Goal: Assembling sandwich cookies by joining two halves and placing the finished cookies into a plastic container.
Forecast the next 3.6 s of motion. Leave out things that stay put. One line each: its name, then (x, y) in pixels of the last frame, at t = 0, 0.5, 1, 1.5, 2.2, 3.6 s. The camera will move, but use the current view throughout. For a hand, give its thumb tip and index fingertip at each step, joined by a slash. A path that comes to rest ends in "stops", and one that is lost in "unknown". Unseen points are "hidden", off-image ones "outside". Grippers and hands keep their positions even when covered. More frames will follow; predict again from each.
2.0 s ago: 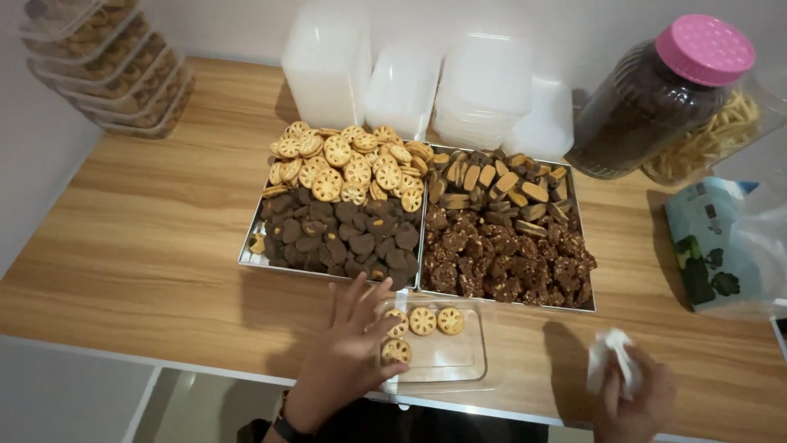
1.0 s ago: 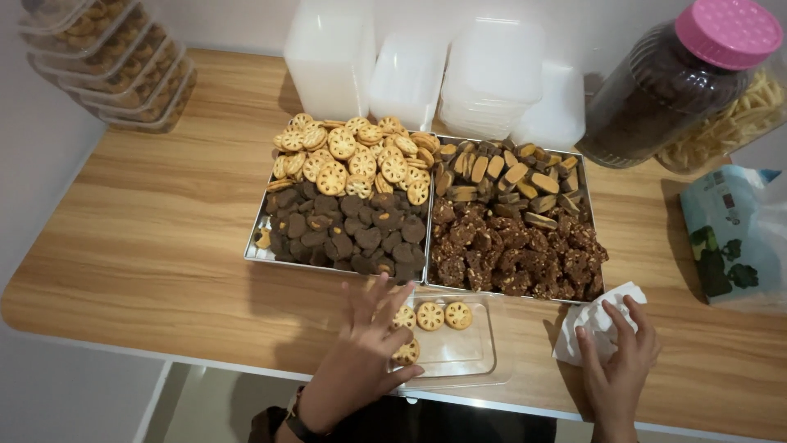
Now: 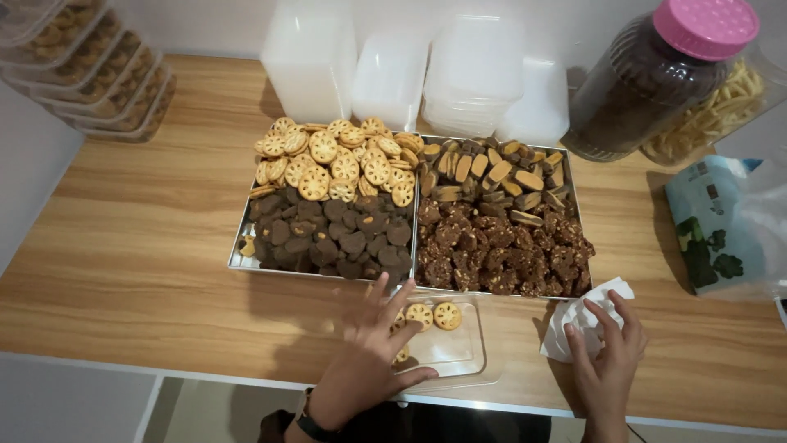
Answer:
left hand: (438, 377)/(420, 332) (466, 387)/(460, 331) (457, 374)/(455, 319) (300, 173)/(298, 149) (324, 149)/(321, 134) (426, 351)/(444, 331)

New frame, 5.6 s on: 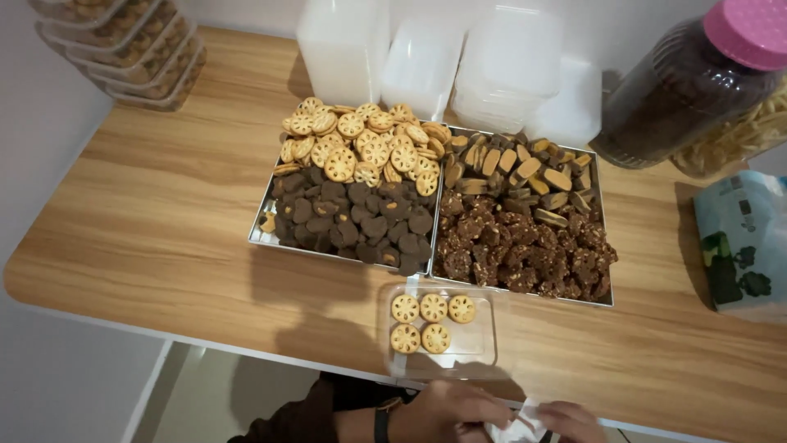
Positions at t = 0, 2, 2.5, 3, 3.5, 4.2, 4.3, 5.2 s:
white paper tissue: (516, 427) (659, 353) (638, 291) stops
round golden sandwich cookie: hidden hidden hidden hidden (367, 139) (468, 328) (471, 347) (467, 355)
left hand: (501, 435)/(511, 422) (451, 353)/(457, 348) (395, 258)/(395, 246) (378, 151)/(369, 139) (366, 149)/(371, 147) (472, 317)/(473, 309) (481, 335)/(473, 331) (462, 374)/(477, 342)
right hand: outside/(546, 421) (685, 395)/(678, 378) (596, 349)/(616, 331) (623, 360)/(651, 333) (627, 359)/(659, 332) (627, 359)/(654, 335) stops

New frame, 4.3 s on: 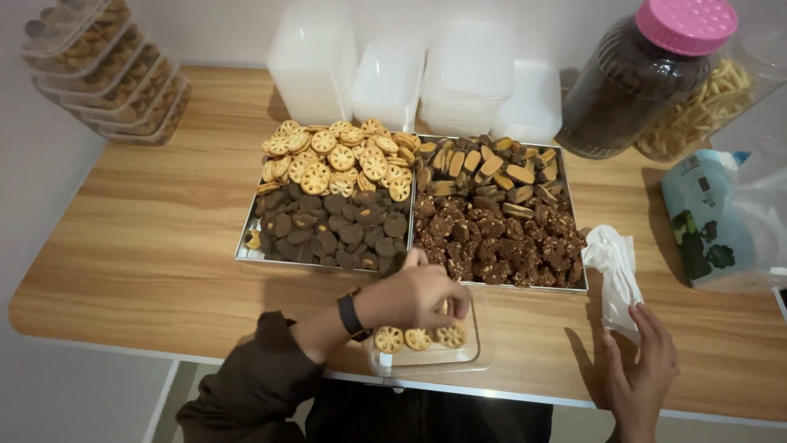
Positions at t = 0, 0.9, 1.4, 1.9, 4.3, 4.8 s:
white paper tissue: (614, 277) (614, 277) (614, 277) (614, 277) (547, 402) (515, 379)
left hand: (462, 322)/(456, 320) (449, 363)/(460, 331) (446, 352)/(454, 337) (438, 362)/(456, 322) outside (491, 433)/(506, 427)

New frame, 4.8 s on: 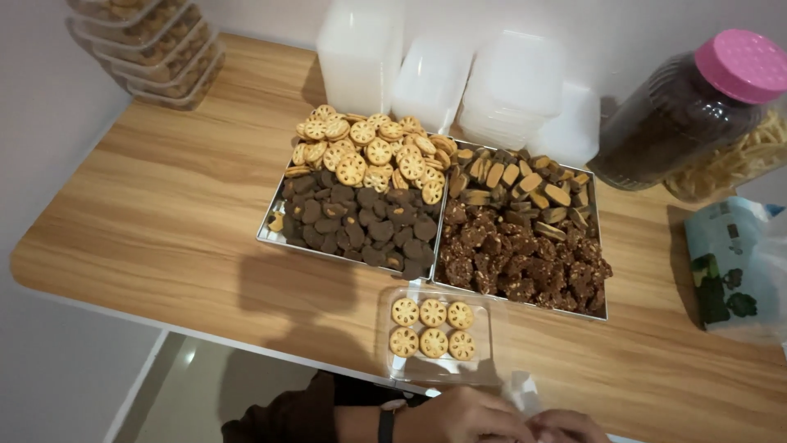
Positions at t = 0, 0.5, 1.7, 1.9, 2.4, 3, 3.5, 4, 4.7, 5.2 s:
white paper tissue: (523, 396) (677, 378) hidden hidden hidden (633, 325) stops
round golden sandwich cookie: hidden hidden hidden (448, 144) (449, 145) (496, 307) (486, 331) (483, 324) stops
left hand: outside (373, 200)/(375, 180) (254, 152)/(249, 138) (257, 152)/(251, 138) (258, 154)/(254, 138) (259, 156)/(259, 146) (263, 156)/(261, 148) stops
right hand: (545, 442)/(538, 424) (691, 391)/(691, 357) (464, 139)/(468, 134) (455, 145)/(459, 141) (459, 148)/(465, 144) (501, 328)/(500, 313) (499, 352)/(494, 343) (481, 346)/(480, 325) (479, 341)/(478, 314) (479, 341)/(479, 312)

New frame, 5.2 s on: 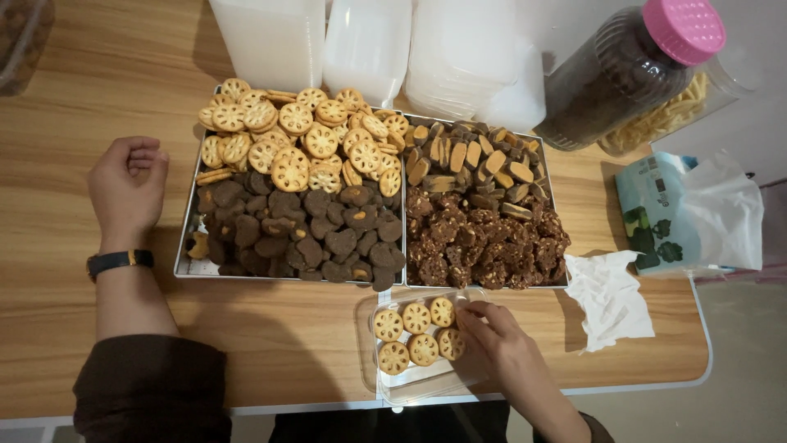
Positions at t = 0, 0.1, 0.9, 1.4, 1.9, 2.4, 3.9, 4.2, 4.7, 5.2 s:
right hand: (464, 338)/(460, 308) (463, 339)/(459, 308) (464, 337)/(463, 322) (457, 350)/(438, 316) (457, 347)/(435, 319) (421, 362)/(408, 330) (450, 378)/(442, 350) (427, 405)/(419, 357) (591, 319)/(606, 297) (599, 322)/(594, 321)

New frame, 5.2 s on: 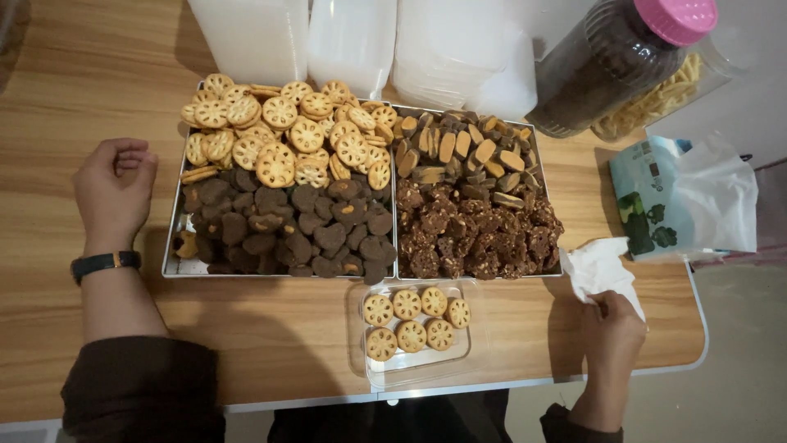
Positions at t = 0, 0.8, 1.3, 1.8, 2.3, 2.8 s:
white paper tissue: (603, 277) (596, 294) stops
right hand: (595, 311)/(590, 309) (466, 335)/(459, 313) (475, 327)/(466, 319) (472, 323)/(460, 312) (467, 333)/(463, 319) (459, 333)/(458, 316)

